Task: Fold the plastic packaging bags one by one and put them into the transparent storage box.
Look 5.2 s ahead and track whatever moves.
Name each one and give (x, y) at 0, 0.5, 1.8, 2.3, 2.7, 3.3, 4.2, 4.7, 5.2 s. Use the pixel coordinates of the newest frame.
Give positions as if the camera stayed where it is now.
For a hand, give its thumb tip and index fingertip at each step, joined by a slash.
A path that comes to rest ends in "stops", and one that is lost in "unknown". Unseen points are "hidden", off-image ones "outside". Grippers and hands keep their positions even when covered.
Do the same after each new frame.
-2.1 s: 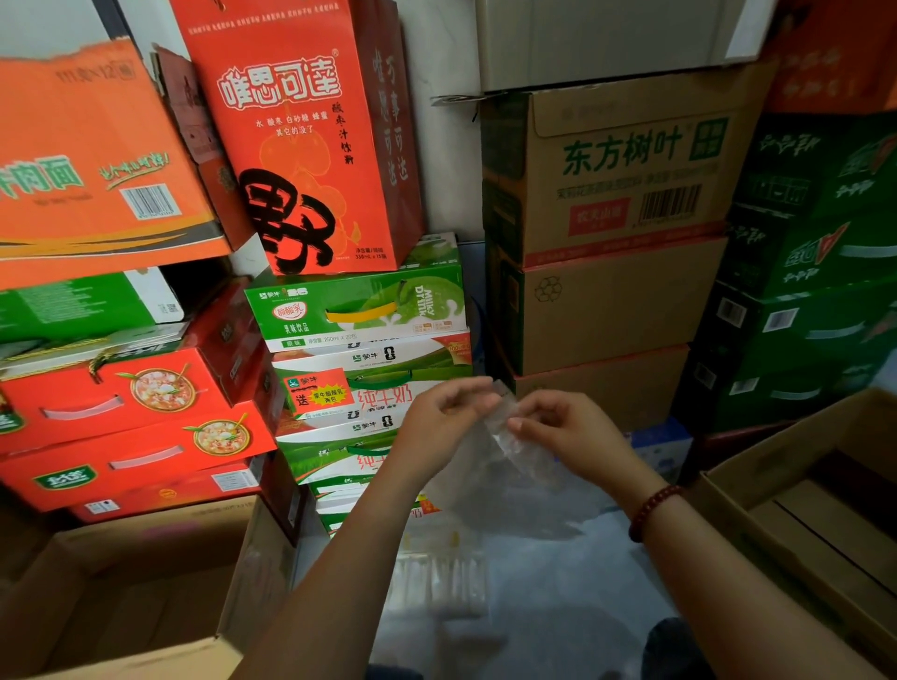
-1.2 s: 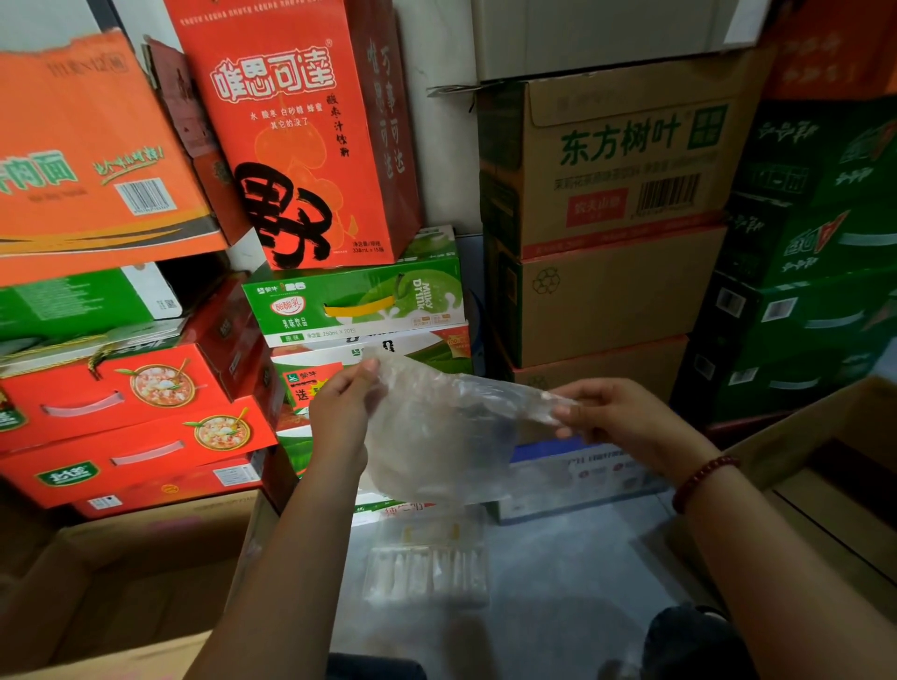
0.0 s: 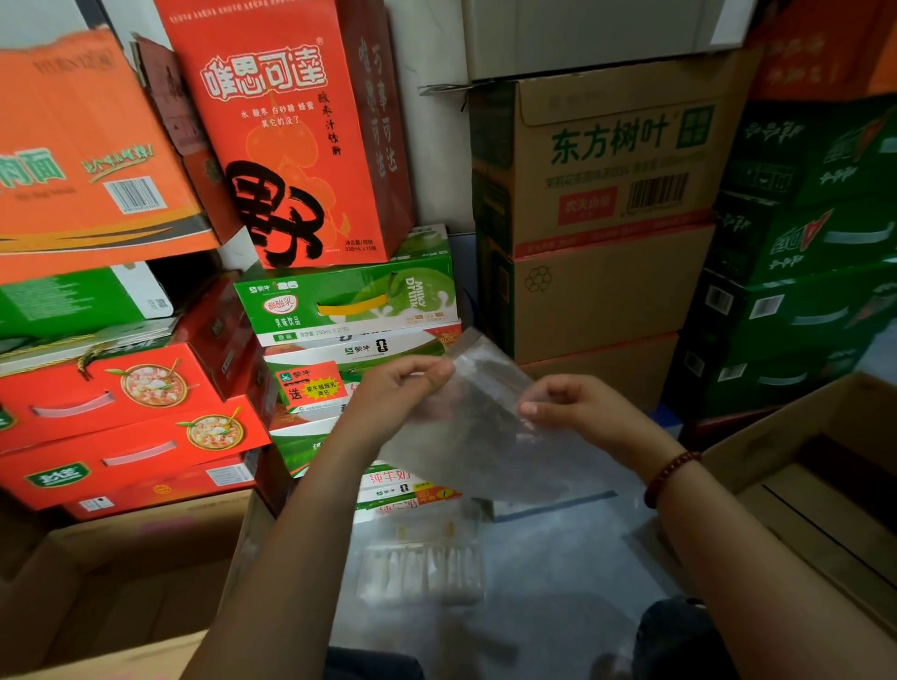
translucent plastic bag: (484, 428) (512, 401) (489, 415) (484, 421) (490, 418) (489, 473) (440, 421) (425, 414) (415, 405)
left hand: (458, 374)/(452, 373) (444, 386)/(466, 404) (426, 387)/(430, 393) (405, 357)/(413, 376) (409, 348)/(428, 381) (478, 444)/(478, 448) (406, 394)/(417, 408) (382, 400)/(396, 387) (340, 369)/(371, 384)
right hand: (521, 407)/(521, 410) (551, 376)/(540, 382) (543, 380)/(539, 386) (555, 353)/(548, 368) (563, 347)/(559, 363) (506, 383)/(513, 410) (429, 413)/(436, 418) (430, 405)/(429, 412) (465, 392)/(451, 386)

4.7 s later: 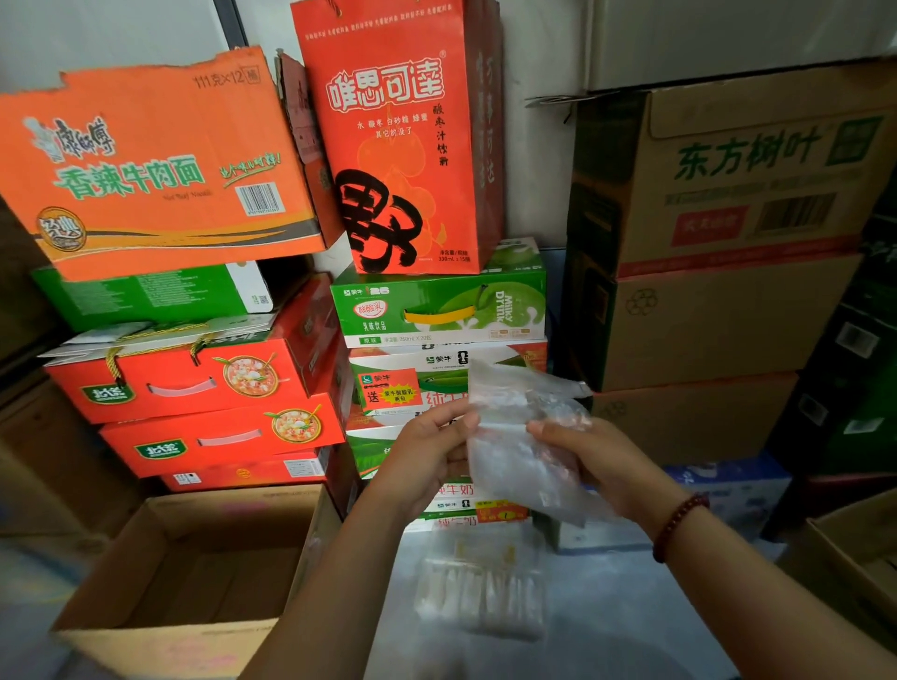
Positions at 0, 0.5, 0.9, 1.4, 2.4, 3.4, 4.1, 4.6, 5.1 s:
translucent plastic bag: (521, 437) (511, 427) (513, 425) (521, 417) (523, 418) (511, 412) (450, 415) (444, 466) (450, 525)
left hand: (478, 418)/(493, 406) (437, 381)/(468, 400) (435, 378)/(467, 390) (438, 364)/(471, 410) (481, 403)/(463, 387) (486, 416)/(490, 439) (430, 397)/(431, 387) (426, 451)/(429, 441) (450, 508)/(450, 511)
right hand: (527, 429)/(522, 435) (567, 419)/(550, 411) (575, 416)/(560, 410) (579, 409)/(571, 407) (550, 427)/(557, 366) (536, 419)/(531, 439) (468, 423)/(488, 435) (453, 448)/(453, 447) (452, 499)/(450, 497)

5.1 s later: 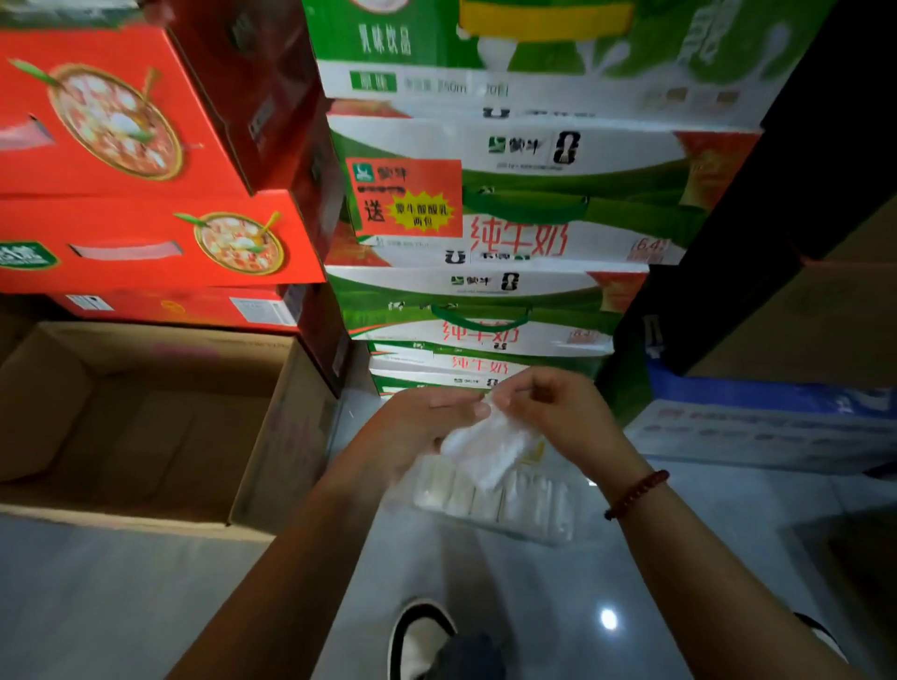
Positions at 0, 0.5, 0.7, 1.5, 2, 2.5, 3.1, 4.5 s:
translucent plastic bag: (489, 442) (466, 440) (464, 433) (469, 504) (470, 509) (476, 509) (459, 487) (452, 481)
left hand: (492, 418)/(488, 416) (463, 425)/(461, 428) (460, 426)/(461, 435) (469, 490)/(460, 495) (467, 497)/(465, 491) (473, 496)/(473, 489) (465, 490)/(459, 478) (471, 514)/(457, 510)
right hand: (496, 401)/(495, 401) (485, 425)/(485, 437) (483, 421)/(484, 434) (484, 497)/(501, 513) (484, 491)/(489, 490) (489, 489)/(487, 490) (471, 469)/(465, 473) (459, 463)/(459, 461)

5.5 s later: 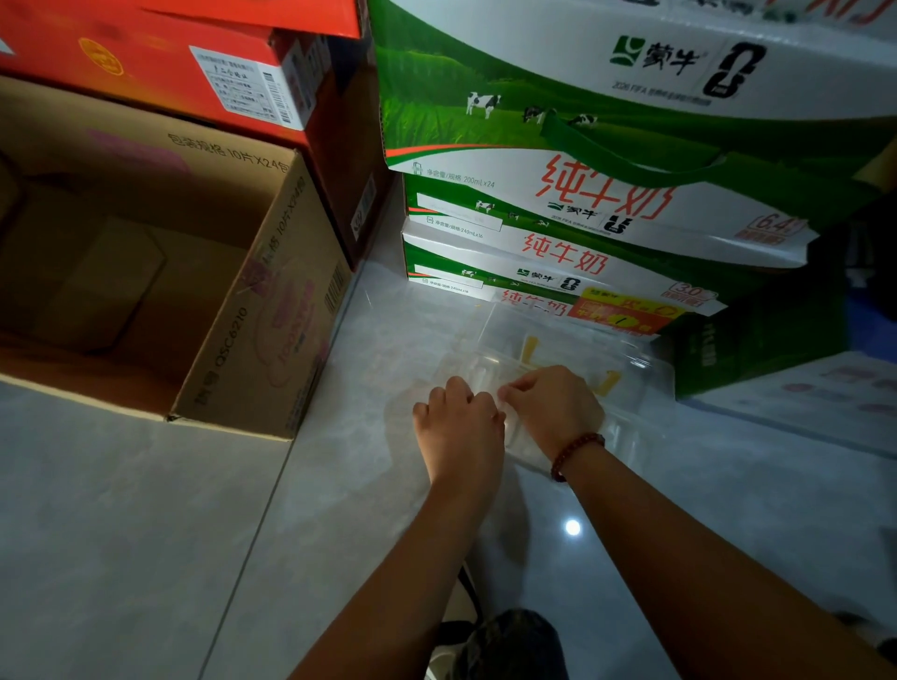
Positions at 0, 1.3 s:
translucent plastic bag: (502, 409) (542, 436)
transparent storage box with yellow handle: (554, 407) (563, 427)
left hand: (498, 425)/(487, 426) (452, 304)/(481, 338)
right hand: (505, 384)/(504, 390) (721, 358)/(683, 357)

